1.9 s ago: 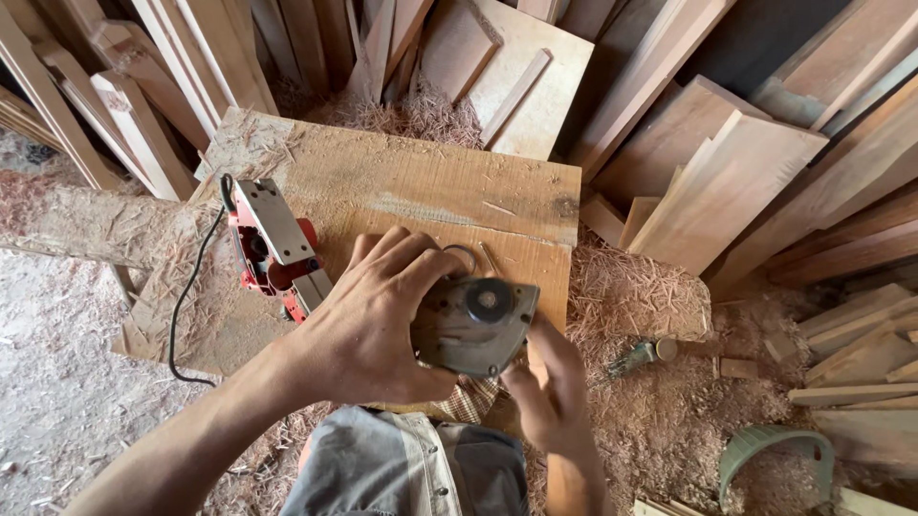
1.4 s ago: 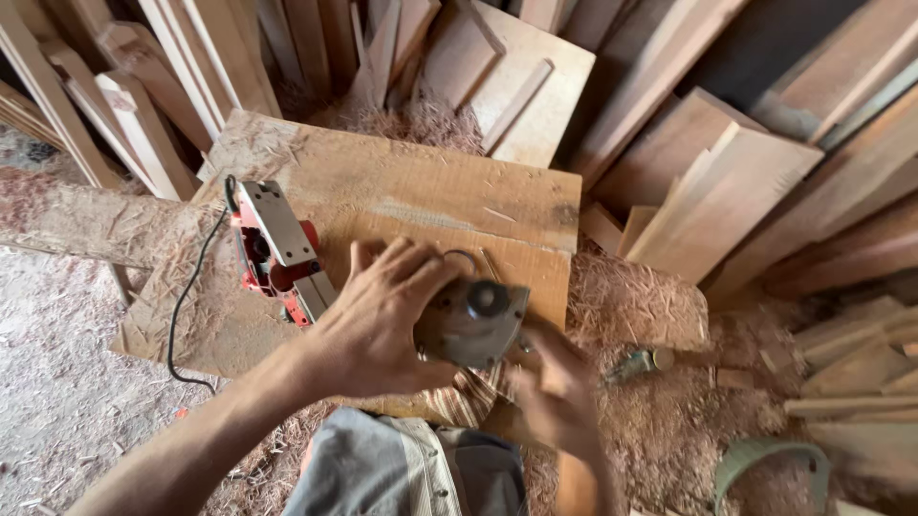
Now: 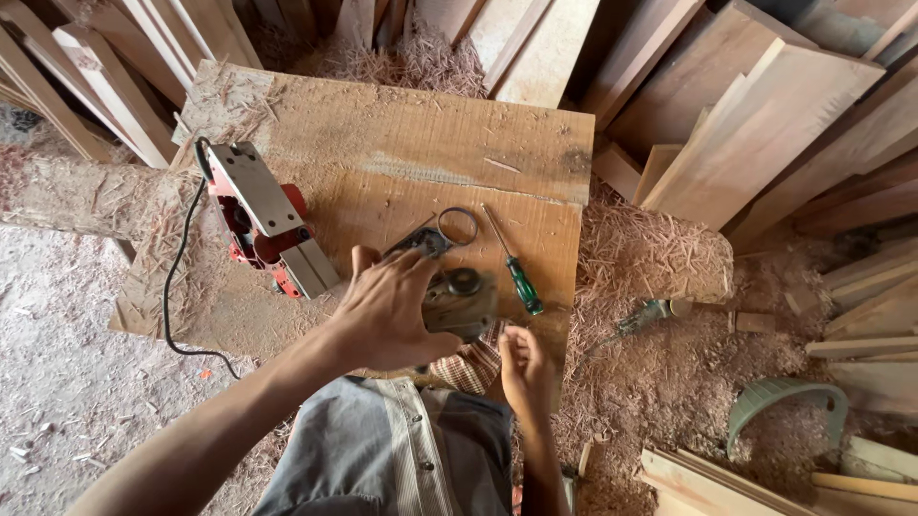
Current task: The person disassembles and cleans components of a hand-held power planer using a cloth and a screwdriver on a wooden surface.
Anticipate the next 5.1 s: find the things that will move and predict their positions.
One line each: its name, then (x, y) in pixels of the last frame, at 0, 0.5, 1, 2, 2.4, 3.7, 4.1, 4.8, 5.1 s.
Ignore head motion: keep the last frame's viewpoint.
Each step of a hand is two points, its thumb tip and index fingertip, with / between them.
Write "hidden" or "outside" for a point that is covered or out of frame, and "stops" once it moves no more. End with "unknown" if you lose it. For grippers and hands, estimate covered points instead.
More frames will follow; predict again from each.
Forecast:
metal planer cutter assembly: (456, 305) (437, 308) (437, 299) stops
striped cloth: (469, 365) (466, 350) (458, 335) (503, 370) (599, 457) (515, 330) (470, 315) (450, 342) (443, 356)
small round black pulley: (463, 281) (460, 277) (457, 275) (457, 275) (457, 275) (457, 275) (457, 275) (462, 283) (458, 299)
left hand: (448, 344)/(436, 275) (438, 321)/(441, 302) outside (480, 364)/(476, 358) (481, 342)/(478, 341) (486, 366)/(473, 360) (458, 338)/(447, 330) (468, 318)/(443, 318) (465, 317)/(450, 323)
right hand: (503, 337)/(505, 327) (500, 355)/(505, 346) (507, 342)/(508, 333) (537, 330)/(536, 342) (624, 393)/(617, 401) (552, 328)/(547, 324) (493, 347)/(503, 329) (493, 264)/(489, 257) (467, 254)/(471, 249)

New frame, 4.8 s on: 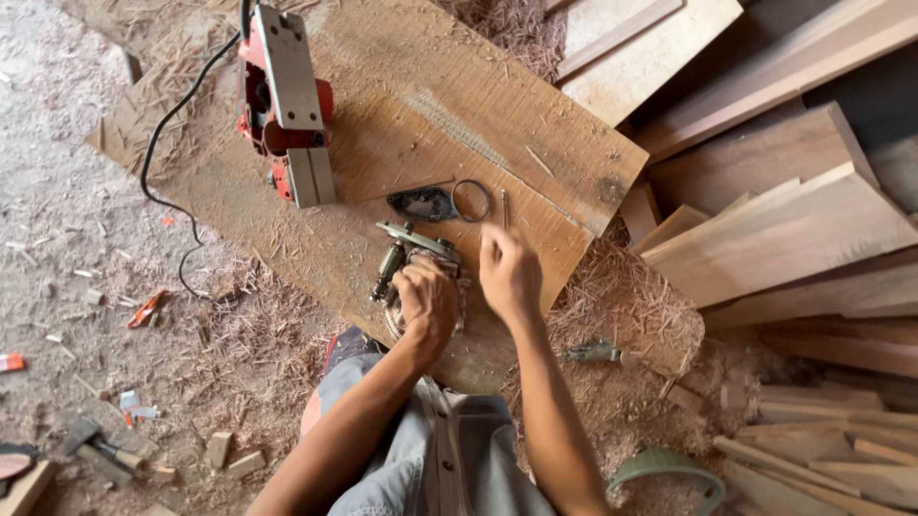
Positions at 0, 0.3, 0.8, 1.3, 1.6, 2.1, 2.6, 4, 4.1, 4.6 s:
metal planer cutter assembly: (413, 252) (413, 247) (399, 287) (390, 279) (383, 273) (382, 278) (381, 278) (389, 289) (392, 299) (383, 307)
striped cloth: (409, 298) (395, 299) (380, 348) (377, 309) (372, 297) (368, 302) (368, 301) (373, 305) (377, 314) hidden
rubber drive belt: (470, 201) (464, 202) (431, 302) (402, 274) (390, 266) (395, 275) (394, 275) (407, 284) hidden hidden
small round black pulley: (446, 244) (435, 258) (414, 287) (404, 276) (397, 270) (395, 276) hidden hidden hidden hidden
left hand: (437, 279)/(414, 268) (435, 276)/(419, 276) (389, 320)/(383, 303) (385, 326)/(366, 256) (380, 308)/(365, 270) (376, 313)/(367, 276) (377, 314)/(371, 278) (392, 326)/(388, 289) (395, 332)/(393, 295) (370, 328)/(364, 293)
right hand: (483, 240)/(482, 231) (462, 219)/(469, 216) (444, 300)/(440, 306) (411, 303)/(416, 305) (398, 297)/(404, 304) (404, 297)/(410, 316) (398, 290)/(410, 276) (405, 298)/(416, 305) (407, 308)/(420, 318) (394, 312)/(409, 325)

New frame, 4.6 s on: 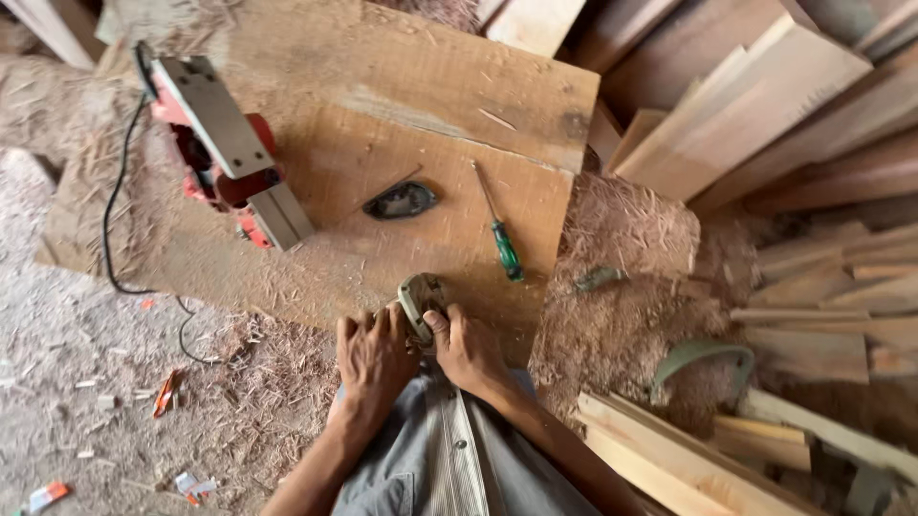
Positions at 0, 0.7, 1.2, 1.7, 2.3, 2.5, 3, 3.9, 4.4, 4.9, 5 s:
metal planer cutter assembly: (416, 307) (407, 281) (399, 282) (389, 281) (385, 310) (393, 294) (397, 282) (389, 248) stops
striped cloth: hidden hidden hidden hidden hidden hidden (406, 318) (381, 291) (367, 287) stops
left hand: (411, 331)/(393, 300) (417, 307)/(391, 281) (417, 309)/(389, 278) (408, 314)/(396, 290) (418, 331)/(402, 290) (420, 332)/(390, 293) (417, 322)/(380, 273) (380, 272)/(363, 227) (368, 268)/(364, 217) stops
right hand: (429, 309)/(445, 315) (422, 278)/(432, 292) (413, 260)/(429, 298) (404, 261)/(419, 289) (409, 281)/(418, 288) (411, 285)/(419, 284) (423, 281)/(409, 258) (409, 212)/(429, 235) (383, 217)/(388, 221) (391, 223)/(385, 221) (392, 216)/(383, 214)

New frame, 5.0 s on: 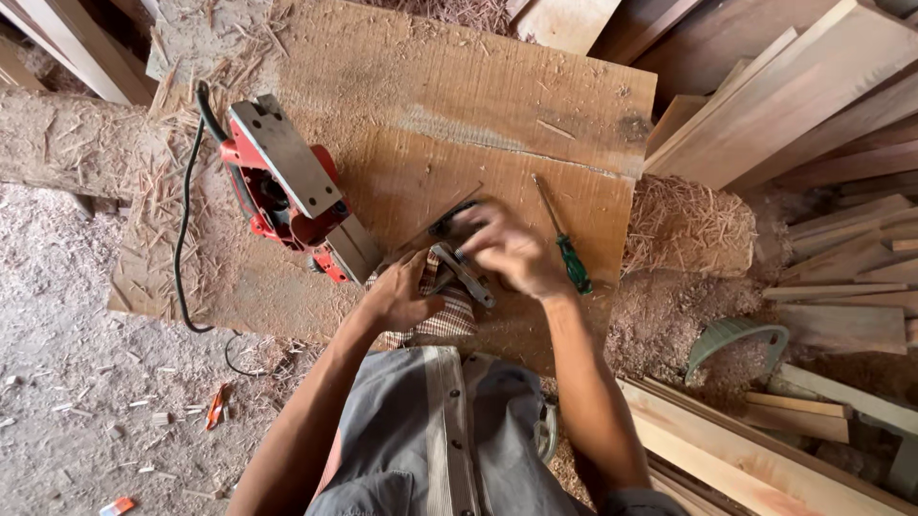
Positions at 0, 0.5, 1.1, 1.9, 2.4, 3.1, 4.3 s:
striped cloth: (442, 314) (444, 320) (447, 320) (450, 314) (455, 317) (430, 293) (457, 293)
small round black pulley: hidden hidden (472, 246) (523, 196) stops
left hand: (440, 302)/(432, 244) (443, 301)/(423, 246) (439, 303)/(424, 246) (415, 280)/(419, 256) (418, 275)/(413, 241) (374, 280)/(385, 272) (440, 294)/(418, 257)
right hand: (465, 247)/(454, 244) (452, 252)/(453, 251) (458, 254)/(455, 241) (517, 293)/(517, 282) (530, 256)/(526, 234) (493, 268)/(499, 255) (506, 243)/(507, 229)

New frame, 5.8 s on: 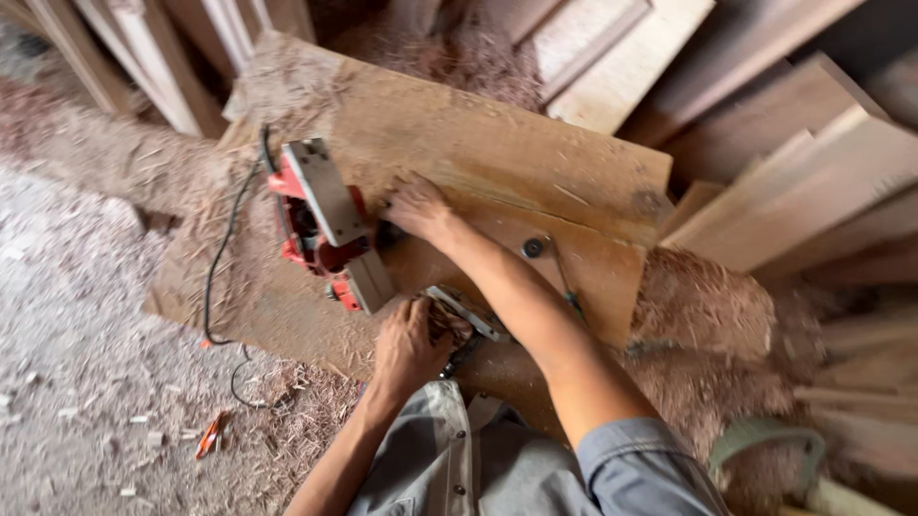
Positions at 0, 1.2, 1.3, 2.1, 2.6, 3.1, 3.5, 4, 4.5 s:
metal planer cutter assembly: (459, 321) (443, 257) (447, 264) (523, 266) stops
striped cloth: (443, 325) (440, 314) (450, 322) (546, 365) (546, 365) hidden hidden hidden hidden
black plastic belt cover: (387, 229) (477, 202) stops
wooden block: hidden hidden hidden hidden hidden (777, 340) (777, 340) (777, 340) (792, 364)
left hand: (446, 333)/(425, 295) (427, 292)/(398, 276) (430, 308)/(402, 286) outside outside outside outside/(743, 491) (790, 497)/(764, 461) outside/(762, 490)
right hand: (385, 197)/(375, 183) (600, 512)/(615, 507) outside/(603, 514) outside outside outside (746, 469)/(724, 465) (733, 354)/(733, 350) (791, 365)/(805, 350)

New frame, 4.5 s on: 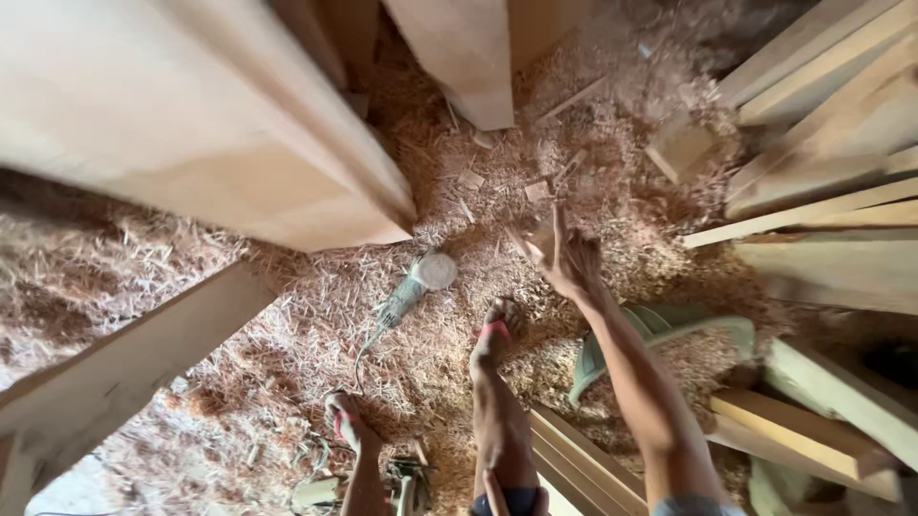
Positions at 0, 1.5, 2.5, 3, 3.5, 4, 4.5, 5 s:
metal planer cutter assembly: outside outside outside outside (6, 475) outside outside outside
wooden block: (542, 242) outside outside outside outside outside outside outside
left hand: (525, 492)/(510, 457) outside outside outside outside outside outside outside
right hand: (530, 252)/(553, 210) outside outside outside outside outside outside outside

